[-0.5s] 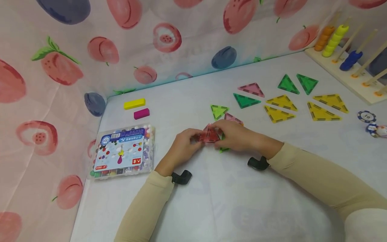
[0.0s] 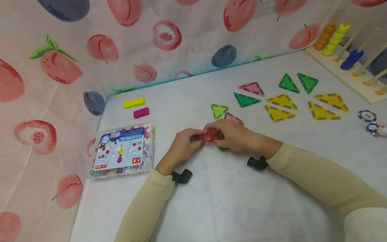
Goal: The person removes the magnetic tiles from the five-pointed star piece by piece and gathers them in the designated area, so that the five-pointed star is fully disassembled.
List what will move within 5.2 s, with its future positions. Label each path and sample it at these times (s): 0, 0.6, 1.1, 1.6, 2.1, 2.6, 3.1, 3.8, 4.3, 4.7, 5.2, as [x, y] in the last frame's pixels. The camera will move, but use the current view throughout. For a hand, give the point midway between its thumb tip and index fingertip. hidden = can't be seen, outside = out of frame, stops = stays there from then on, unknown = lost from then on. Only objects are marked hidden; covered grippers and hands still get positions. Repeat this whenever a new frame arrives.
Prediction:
pink right-triangle magnetic tile: [201, 136] [201, 137] [195, 129] [202, 131] [207, 133] [203, 131] [204, 132] [207, 140] [207, 139] [207, 138] [213, 140]
pink right-triangle magnetic tile: [213, 134] [223, 126] [227, 125] [223, 126] [227, 124] [222, 125] [232, 116] [271, 130] [301, 141] stops
left hand: [205, 137] [205, 139] [196, 132] [204, 134] [205, 136] [200, 134] [200, 136] [208, 146] [207, 144] [208, 140] [214, 143]
right hand: [212, 134] [223, 127] [226, 128] [223, 128] [226, 126] [220, 128] [234, 119] [272, 130] [297, 141] [296, 144] [296, 145]

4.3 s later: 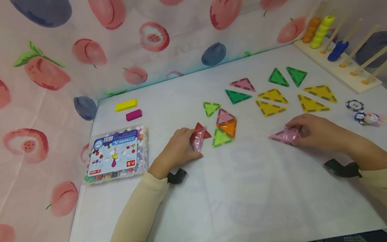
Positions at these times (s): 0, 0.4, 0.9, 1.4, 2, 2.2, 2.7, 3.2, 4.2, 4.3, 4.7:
pink right-triangle magnetic tile: [198, 138] [198, 137] [203, 139] [212, 135] [263, 138] [256, 139] stops
pink right-triangle magnetic tile: [287, 136] [285, 136] [285, 136] [284, 136] [294, 133] [295, 132] [288, 132] stops
red triangle magnetic tile: [201, 131] [201, 131] [201, 131] [201, 131] [201, 131] [201, 131] [208, 139] [198, 135] [183, 125] stops
lime green triangle magnetic tile: [221, 138] [221, 138] [221, 138] [221, 138] [221, 138] [221, 138] [221, 138] [221, 138] [199, 136] stops
orange triangle magnetic tile: [229, 128] [229, 128] [229, 128] [229, 128] [229, 128] [229, 128] [229, 128] [222, 134] [208, 139] stops
small pink equilateral triangle magnetic tile: [224, 117] [224, 117] [224, 117] [224, 117] [224, 117] [224, 117] [224, 117] [224, 117] [219, 127] stops
left hand: [200, 143] [201, 139] [207, 141] [218, 138] [265, 140] [259, 134] [213, 136] [201, 136] [202, 133] [208, 134] [213, 135]
right hand: [288, 135] [287, 138] [288, 138] [288, 138] [299, 131] [299, 128] [253, 125] [231, 133] [223, 129] [221, 128] [223, 131]

